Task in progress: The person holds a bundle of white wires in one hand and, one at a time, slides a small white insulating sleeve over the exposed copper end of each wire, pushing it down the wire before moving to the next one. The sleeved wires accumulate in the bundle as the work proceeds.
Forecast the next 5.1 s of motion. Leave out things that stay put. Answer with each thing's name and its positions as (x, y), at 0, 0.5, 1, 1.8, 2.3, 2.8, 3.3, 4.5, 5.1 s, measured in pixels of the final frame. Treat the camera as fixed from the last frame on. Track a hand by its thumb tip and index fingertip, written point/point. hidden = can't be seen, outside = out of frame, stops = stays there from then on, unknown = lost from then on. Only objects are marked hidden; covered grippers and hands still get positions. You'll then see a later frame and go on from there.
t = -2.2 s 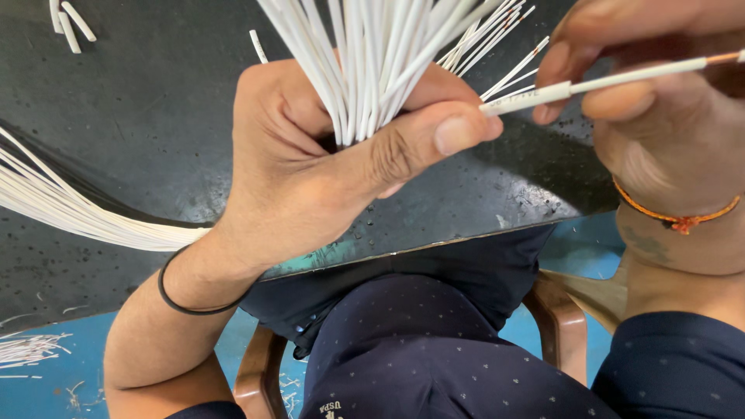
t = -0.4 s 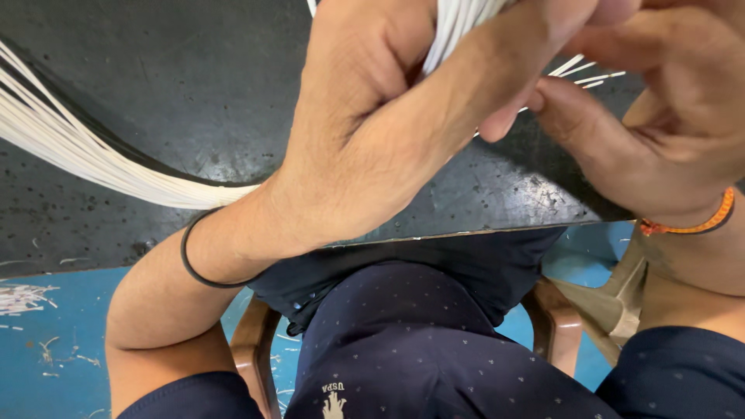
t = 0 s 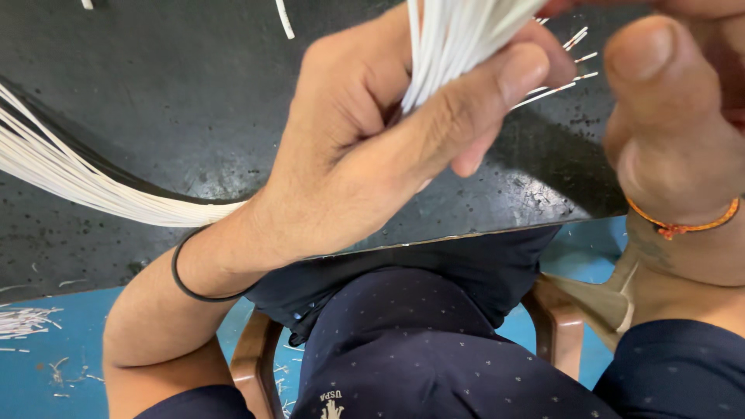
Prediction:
bundle of white wires: (460, 41) (492, 59) (399, 58) (305, 152) (410, 87) (376, 30) (370, 22) (371, 3) (373, 4)
single white wire: hidden (622, 30) hidden hidden hidden (576, 6) (572, 3) (674, 36) (640, 55)
small white sleeve: hidden hidden hidden hidden (615, 37) (703, 9) (709, 33) outside outside
left hand: (496, 102)/(528, 96) (520, 120)/(529, 107) (472, 63)/(470, 103) (186, 97)/(253, 152) (540, 102)/(532, 126) (495, 51)/(485, 84) (484, 47)/(478, 73) (492, 77)/(484, 79) (495, 73)/(482, 87)
right hand: (601, 50)/(626, 22) (607, 52)/(621, 46) (571, 35)/(557, 26) (389, 158)/(386, 104) (524, 94)/(534, 23) (693, 97)/(667, 46) (732, 107)/(678, 66) outside/(696, 64) outside/(703, 55)

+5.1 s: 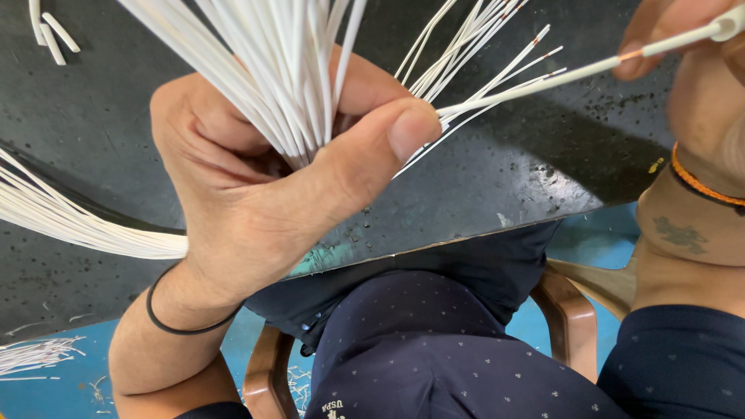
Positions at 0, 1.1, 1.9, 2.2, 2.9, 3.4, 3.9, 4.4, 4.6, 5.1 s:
bundle of white wires: (279, 76) (300, 84) (94, 293) (83, 308) (353, 116) (336, 112) (272, 134) (288, 132) (275, 129) (268, 107)
single white wire: (565, 78) (564, 48) (500, 212) (484, 214) hidden hidden hidden hidden hidden hidden
small white sleeve: (729, 23) (476, 87) hidden hidden hidden hidden hidden hidden hidden hidden
left hand: (406, 122)/(400, 133) (407, 109)/(420, 130) (292, 101)/(314, 135) (304, 96)/(326, 143) (403, 171)/(434, 171) (396, 178)/(442, 160) (374, 179)/(411, 177) (363, 148)/(399, 160) (348, 129)/(381, 133) (371, 109)/(387, 78)
right hand: (725, 79)/(651, 57) (606, 102)/(583, 81) (603, 123)/(593, 87) (602, 176)/(593, 130) (565, 103)/(562, 57) (554, 94)/(551, 53) (394, 130)/(389, 90) (298, 160)/(291, 131) (303, 158)/(302, 136) (553, 13)/outside

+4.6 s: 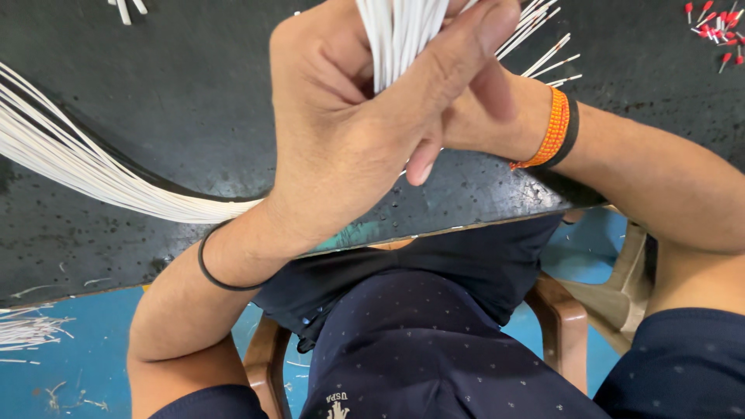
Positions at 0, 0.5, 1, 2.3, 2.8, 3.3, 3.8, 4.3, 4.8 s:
bundle of white wires: (402, 35) (399, 14) outside outside outside outside outside outside (431, 6)
single white wire: hidden outside outside outside (642, 6) (635, 4) (615, 18) outside (649, 27)
small white sleeve: hidden hidden hidden hidden hidden outside (699, 8) (562, 26) (553, 51)
left hand: (480, 29)/(494, 46) (499, 15)/outside (493, 10)/outside (499, 36)/(494, 27) (499, 43)/(493, 39) (500, 35)/(494, 22) (501, 42)/(495, 31) (496, 7)/(504, 1) (503, 22)/(509, 20)
right hand: (364, 111)/(363, 92) outside (641, 40)/(651, 21) (628, 58)/(637, 29) (628, 63)/(637, 30) (631, 68)/(640, 32) (633, 80)/(642, 39) (581, 93)/(591, 50) (593, 91)/(603, 44)

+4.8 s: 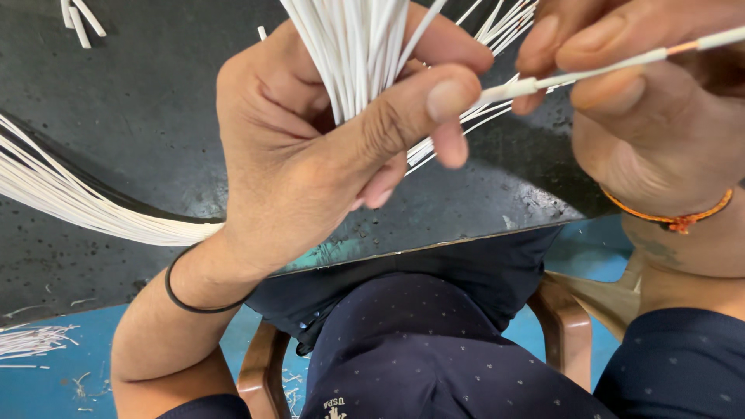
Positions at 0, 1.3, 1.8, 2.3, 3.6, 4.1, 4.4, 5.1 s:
bundle of white wires: (355, 56) (257, 224) (269, 218) (265, 222) (450, 82) (340, 38) (336, 46) (358, 55)
small white sleeve: hidden (288, 188) (288, 188) (279, 184) hidden (604, 35) (633, 39) (677, 48)
left hand: (434, 74)/(448, 65) (525, 234)/(525, 205) (555, 239)/(544, 216) (541, 247)/(547, 220) (441, 173)/(464, 118) (387, 86)/(412, 43) (383, 87)/(409, 44) (394, 105)/(409, 41)
right hand: (562, 126)/(572, 74) (397, 139)/(380, 89) (287, 203)/(243, 199) (308, 198)/(271, 214) (485, 48)/(484, 13) (622, 119)/(593, 91) (659, 102)/(612, 74) (716, 60)/(630, 35)

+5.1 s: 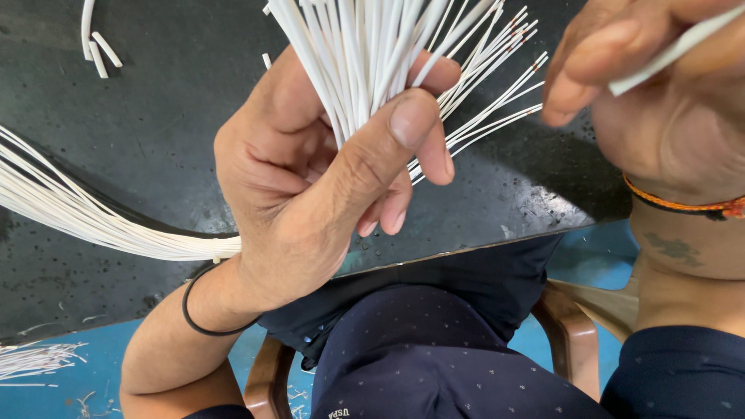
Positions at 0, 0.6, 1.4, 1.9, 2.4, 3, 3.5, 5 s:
bundle of white wires: (361, 68) (367, 70) (378, 87) (406, 102) (404, 101) (405, 98) (416, 96) (406, 82)
single white wire: hidden hidden (586, 78) (609, 157) (611, 146) (609, 139) (626, 134) (591, 134)
small white sleeve: (675, 52) (683, 54) (678, 33) (641, 56) (690, 100) (655, 120) (627, 135) (494, 152)
left hand: (397, 114)/(410, 53) (405, 128)/(428, 92) (433, 157)/(436, 143) (460, 186)/(473, 165) (456, 179)/(471, 157) (470, 172)/(477, 149) (476, 171)/(485, 136) (450, 133)/(462, 101)
right hand: (715, 63)/(627, 42) (694, 81)/(628, 42) (685, 108)/(638, 47) (668, 112)/(634, 46) (656, 143)/(639, 65) (652, 175)/(650, 86) (596, 197)/(620, 107) (497, 163)/(500, 120)

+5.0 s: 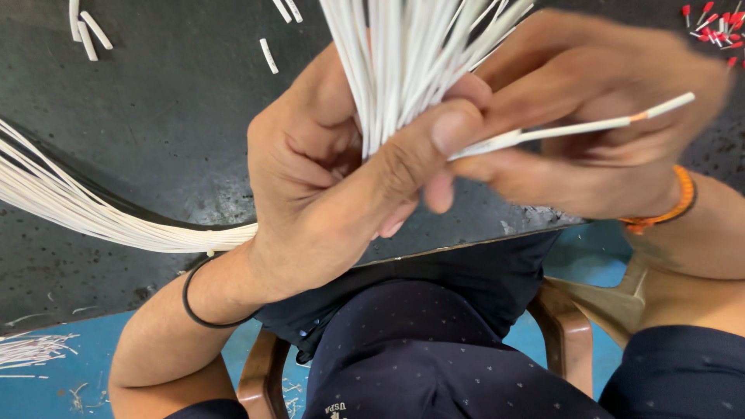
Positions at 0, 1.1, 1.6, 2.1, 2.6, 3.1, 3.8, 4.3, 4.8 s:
bundle of white wires: (396, 70) (75, 229) (100, 242) (431, 84) (449, 84) (392, 79) (223, 98) (244, 92) (259, 94)
single white wire: (582, 128) (500, 214) (498, 165) hidden hidden hidden hidden hidden hidden
single white wire: hidden hidden hidden (590, 86) (598, 102) (577, 60) (395, 43) (400, 40) (470, 48)
left hand: (440, 123)/(453, 92) (281, 175)/(256, 100) (309, 171)/(301, 97) (453, 159)/(471, 121) (479, 152)/(483, 110) (444, 127)/(464, 103) (329, 105)/(335, 124) (340, 98)/(342, 113) (361, 131)/(362, 126)
right hand: (489, 156)/(493, 112) (596, 104)/(570, 99) (543, 82)/(537, 84) (566, 82)/(566, 48) (524, 136)/(527, 90) (551, 92)/(523, 72) (446, 40)/(440, 29) (401, 46)/(397, 35) (465, 29)/(460, 17)

